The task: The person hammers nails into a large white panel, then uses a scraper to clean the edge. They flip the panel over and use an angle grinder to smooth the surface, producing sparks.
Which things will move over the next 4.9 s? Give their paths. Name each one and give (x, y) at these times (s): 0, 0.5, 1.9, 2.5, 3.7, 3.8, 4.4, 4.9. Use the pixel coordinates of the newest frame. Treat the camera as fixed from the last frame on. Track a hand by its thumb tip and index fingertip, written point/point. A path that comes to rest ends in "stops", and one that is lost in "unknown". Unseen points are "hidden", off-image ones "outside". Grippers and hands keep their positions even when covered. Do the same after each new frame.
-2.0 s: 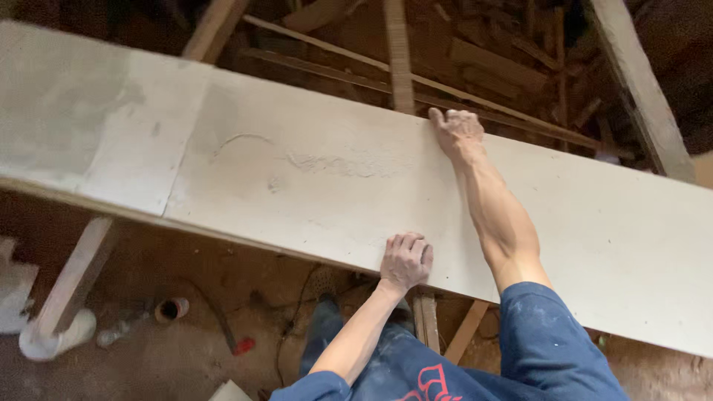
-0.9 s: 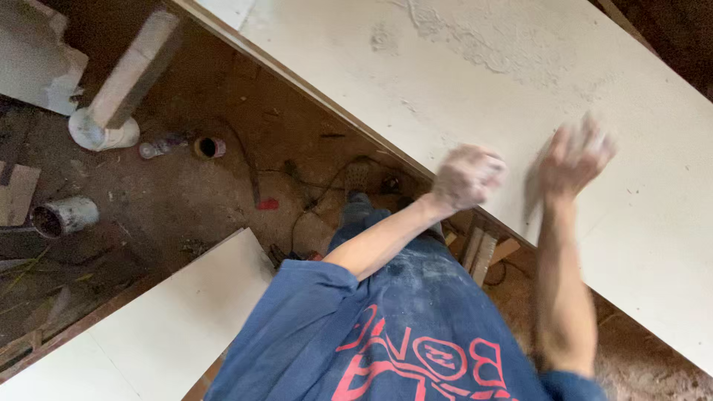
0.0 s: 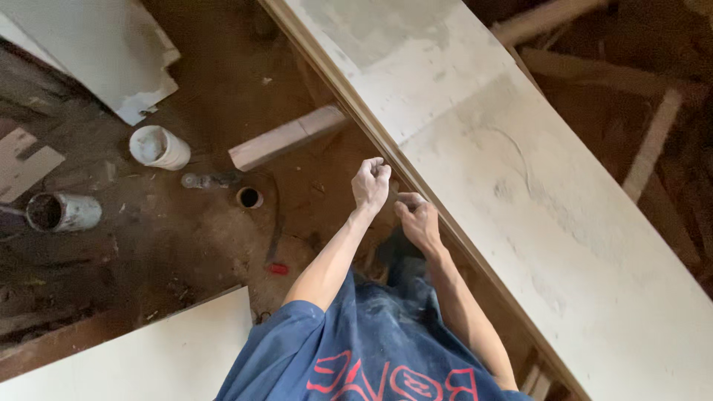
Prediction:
left hand: (387, 161)/(381, 158) (321, 62)/(310, 58) outside/(276, 8) (270, 18)/(276, 28) (353, 96)/(337, 113) (352, 100)/(343, 109) (339, 108)/(335, 112) (320, 100)/(320, 105)
right hand: (397, 202)/(399, 194) (356, 137)/(355, 136) (369, 167)/(368, 174) (381, 189)/(379, 193) (374, 177)/(382, 188) (373, 177)/(380, 188) (369, 170)/(380, 190) (343, 148)/(346, 165)

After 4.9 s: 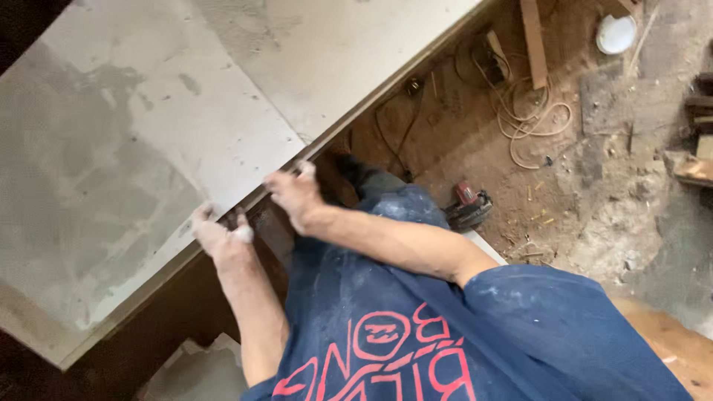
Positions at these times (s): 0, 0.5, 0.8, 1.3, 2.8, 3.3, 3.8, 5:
left hand: (205, 203)/(210, 199) (204, 186)/(214, 183) (225, 162)/(232, 168) (241, 256)/(239, 252) (377, 314)/(374, 299) (380, 295)/(385, 283) (392, 286)/(399, 281) (408, 248)/(397, 247)
right hand: (271, 174)/(287, 164) (297, 151)/(296, 155) (327, 128)/(329, 130) (222, 196)/(225, 198) (351, 324)/(351, 323) (385, 333)/(383, 330) (369, 308)/(370, 307) (427, 207)/(424, 193)

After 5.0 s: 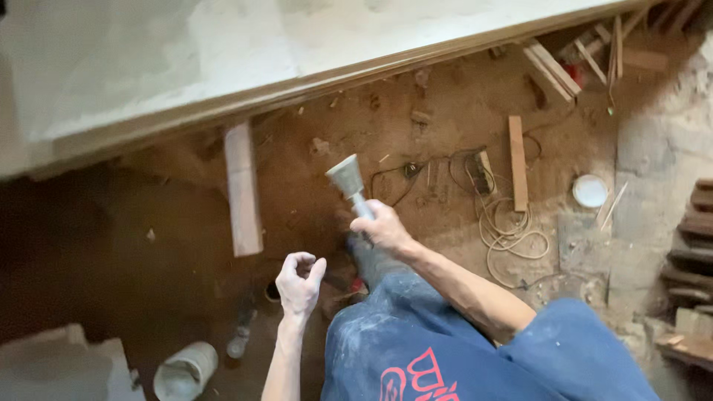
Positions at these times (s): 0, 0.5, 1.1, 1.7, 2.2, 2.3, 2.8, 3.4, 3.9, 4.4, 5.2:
large white panel: (334, 33) (334, 33) (334, 33) (334, 33) (334, 33) (334, 33) (319, 66) (325, 65) (338, 61) (345, 47) (400, 47)
metal scraper: (353, 189) (402, 105) (383, 111) (306, 127) (303, 131) (303, 130) (307, 132) (346, 124) (385, 109) (383, 107) (455, 87)
left hand: (322, 261)/(313, 259) (356, 132)/(350, 131) (343, 115)/(336, 113) (230, 126)/(231, 130) (238, 134)/(237, 135) (238, 131)/(237, 134) (233, 121)/(237, 127) (232, 126)/(239, 130) (224, 126)/(230, 131) (344, 97)/(353, 105) (323, 94)/(325, 103)
right hand: (354, 225)/(356, 216) (398, 129)/(396, 126) (390, 138)/(386, 126) (324, 155)/(317, 128) (302, 162)/(306, 133) (303, 161)/(305, 133) (311, 158)/(313, 133) (342, 146)/(351, 126) (383, 123)/(388, 108) (381, 123)/(385, 106) (453, 102)/(457, 87)

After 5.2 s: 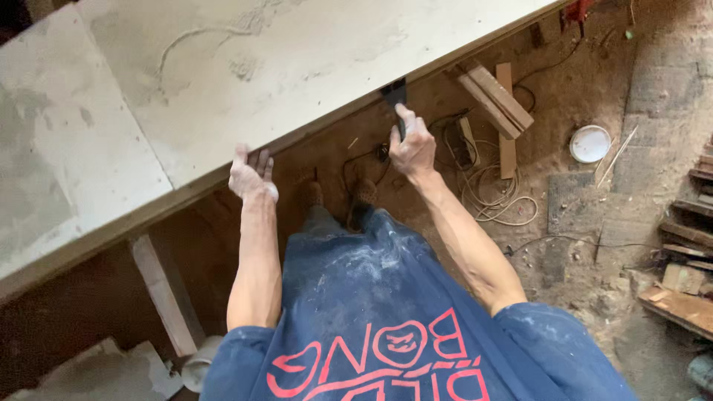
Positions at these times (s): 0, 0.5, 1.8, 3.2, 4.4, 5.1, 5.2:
large white panel: (323, 56) (332, 42) outside (412, 3) outside outside outside
metal scraper: (398, 104) (422, 94) (455, 80) (533, 48) (603, 9) (532, 78) (519, 81)
left hand: (238, 143)/(247, 145) (237, 147)/(242, 152) (331, 96)/(337, 95) (455, 67)/(458, 67) (432, 25)/(430, 30) (440, 33)/(441, 34) (450, 26)/(452, 28)
right hand: (397, 124)/(401, 103) (418, 115)/(423, 97) (447, 96)/(454, 81) (526, 58)/(541, 49) (577, 22)/(576, 30) (525, 100)/(527, 105) (517, 102)/(520, 110)

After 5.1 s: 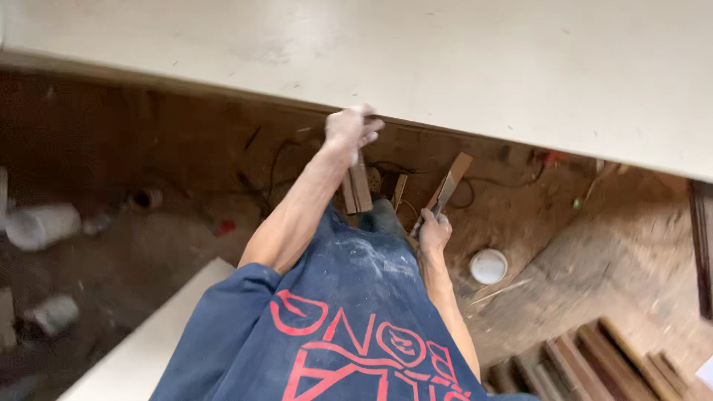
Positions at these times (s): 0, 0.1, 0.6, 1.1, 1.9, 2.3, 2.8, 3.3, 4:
large white panel: (401, 56) (401, 56) (401, 56) (401, 56) (401, 56) (401, 56) (403, 43) (407, 2) outside
metal scraper: (442, 197) (433, 192) (334, 175) (259, 162) hidden hidden hidden hidden hidden
left hand: (367, 109)/(374, 109) (368, 109)/(375, 112) (286, 167)/(295, 166) (252, 173)/(254, 169) (288, 139)/(278, 126) (326, 97)/(338, 79) (333, 111)/(347, 104) (334, 87)/(347, 102) outside
right hand: (426, 210)/(425, 215) (421, 207)/(419, 214) (362, 211)/(372, 210) (251, 161)/(258, 161) (283, 164)/(282, 159) (408, 114)/(426, 96) (402, 129)/(419, 104) (440, 108)/(476, 80) outside

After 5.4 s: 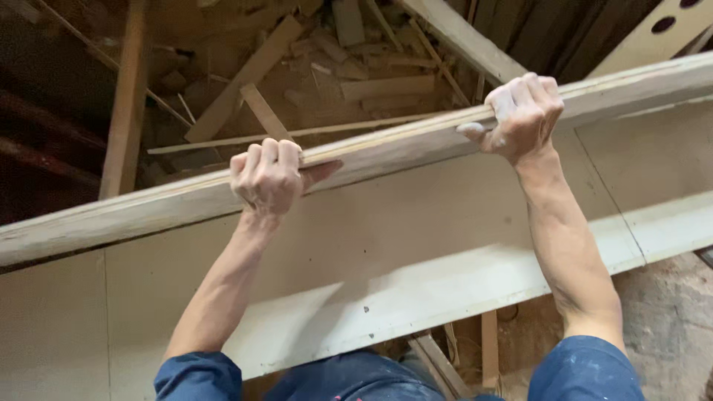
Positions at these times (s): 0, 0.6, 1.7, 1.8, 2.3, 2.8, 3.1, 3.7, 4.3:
large white panel: (390, 150) (373, 137) (378, 214) (376, 212) (381, 259) (381, 255) (374, 260) (403, 269) (403, 260)
left hand: (342, 158)/(290, 167) (340, 132)/(284, 132) (317, 195)/(266, 192) (315, 168)/(269, 167) (322, 185)/(292, 196) (324, 182)/(292, 182) (328, 188)/(302, 171) (405, 183)/(393, 166) (397, 185)/(387, 173)
right hand: (456, 128)/(499, 111) (462, 93)/(508, 80) (413, 150)/(452, 144) (404, 132)/(439, 137) (377, 158)/(401, 160) (380, 157)/(392, 149) (411, 166)/(421, 157) (526, 300)/(536, 305) (516, 288)/(537, 300)

